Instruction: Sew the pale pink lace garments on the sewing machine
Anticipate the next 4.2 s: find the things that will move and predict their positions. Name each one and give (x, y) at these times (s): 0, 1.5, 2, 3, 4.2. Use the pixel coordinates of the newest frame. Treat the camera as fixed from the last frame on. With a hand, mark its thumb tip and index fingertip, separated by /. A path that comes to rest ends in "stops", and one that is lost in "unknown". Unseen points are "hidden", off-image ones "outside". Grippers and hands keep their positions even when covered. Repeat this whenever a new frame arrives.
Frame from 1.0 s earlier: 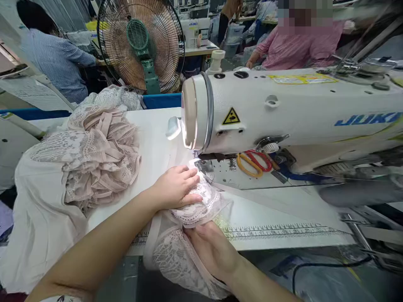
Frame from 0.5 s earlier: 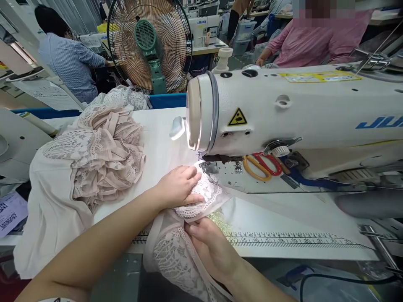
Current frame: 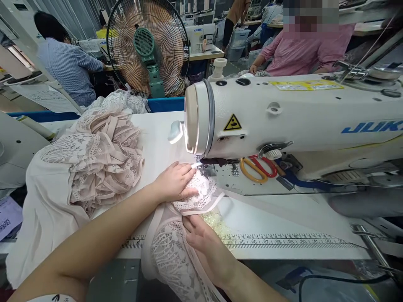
pale pink lace bra: (179, 214) (174, 214) (172, 203) (169, 194) (172, 193)
left hand: (199, 193)/(195, 170) (197, 213)/(203, 198) (191, 189)/(200, 191) (187, 175)/(194, 176) (177, 176)/(176, 175)
right hand: (187, 234)/(178, 198) (211, 201)/(209, 205) (206, 190)/(206, 194) (206, 190)/(201, 184) (193, 220)/(188, 225)

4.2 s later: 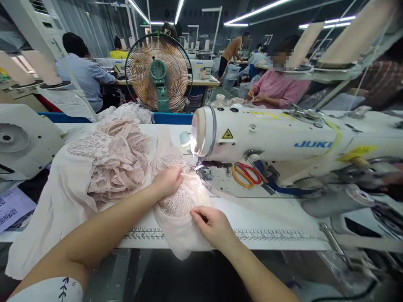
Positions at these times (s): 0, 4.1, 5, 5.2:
pale pink lace bra: (178, 191) (171, 184) stops

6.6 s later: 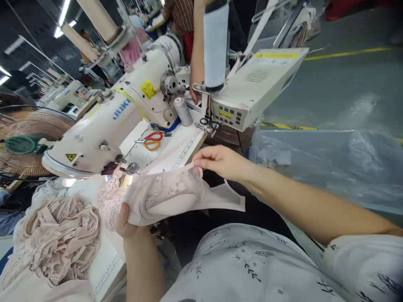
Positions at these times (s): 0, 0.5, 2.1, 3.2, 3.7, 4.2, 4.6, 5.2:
pale pink lace bra: (170, 195) (171, 192) (220, 212) (146, 230) (129, 235) (130, 230) (134, 229) (131, 229)
left hand: (122, 204)/(133, 184) (143, 194)/(139, 185) (172, 217)/(183, 206) (103, 236)/(106, 239) (103, 213)/(108, 214) (114, 212)/(119, 208) (119, 200)/(123, 199) (115, 200)/(119, 201)
right hand: (194, 166)/(195, 170) (185, 163)/(188, 170) unknown

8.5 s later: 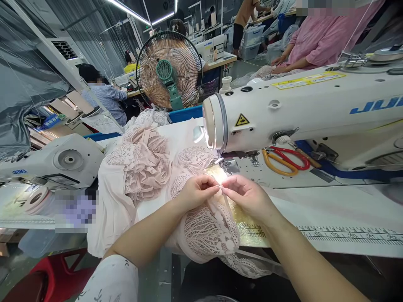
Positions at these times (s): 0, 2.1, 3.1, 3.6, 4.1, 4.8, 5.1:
pale pink lace bra: (191, 162) (191, 162) (191, 162) (191, 162) (191, 162) (199, 181) (197, 192)
pale pink lace bra: (212, 232) hidden hidden (97, 198) (76, 174) (83, 184) (83, 184)
right hand: (222, 188)/(223, 188) (220, 214)/(220, 208) (234, 203)/(233, 204) (230, 205)/(232, 206) (234, 207)/(233, 204) (229, 209)/(223, 201) (214, 230)/(209, 210)

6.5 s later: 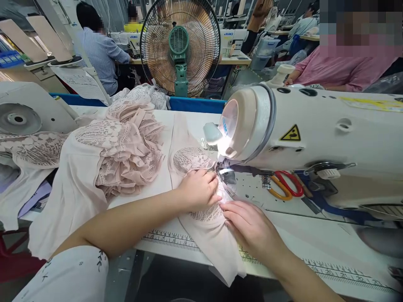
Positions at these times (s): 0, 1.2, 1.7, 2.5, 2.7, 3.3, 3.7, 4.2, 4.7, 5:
pale pink lace bra: (200, 193) (202, 187) (203, 182) (204, 176) (203, 174) (201, 165) (199, 158) (198, 151) (197, 144) (197, 141)
left hand: (221, 198)/(216, 182) (216, 231)/(217, 195) (202, 200)/(205, 169) (202, 183)/(203, 157) (201, 179)/(200, 154) (201, 171)/(197, 152) (217, 206)/(213, 199) (220, 217)/(214, 205) (219, 216)/(209, 205) (215, 203)/(213, 196)
right hand: (228, 219)/(223, 216) (233, 220)/(224, 215) (227, 218)/(220, 204) (225, 214)/(221, 200) (226, 215)/(220, 203) (226, 217)/(221, 208) stops

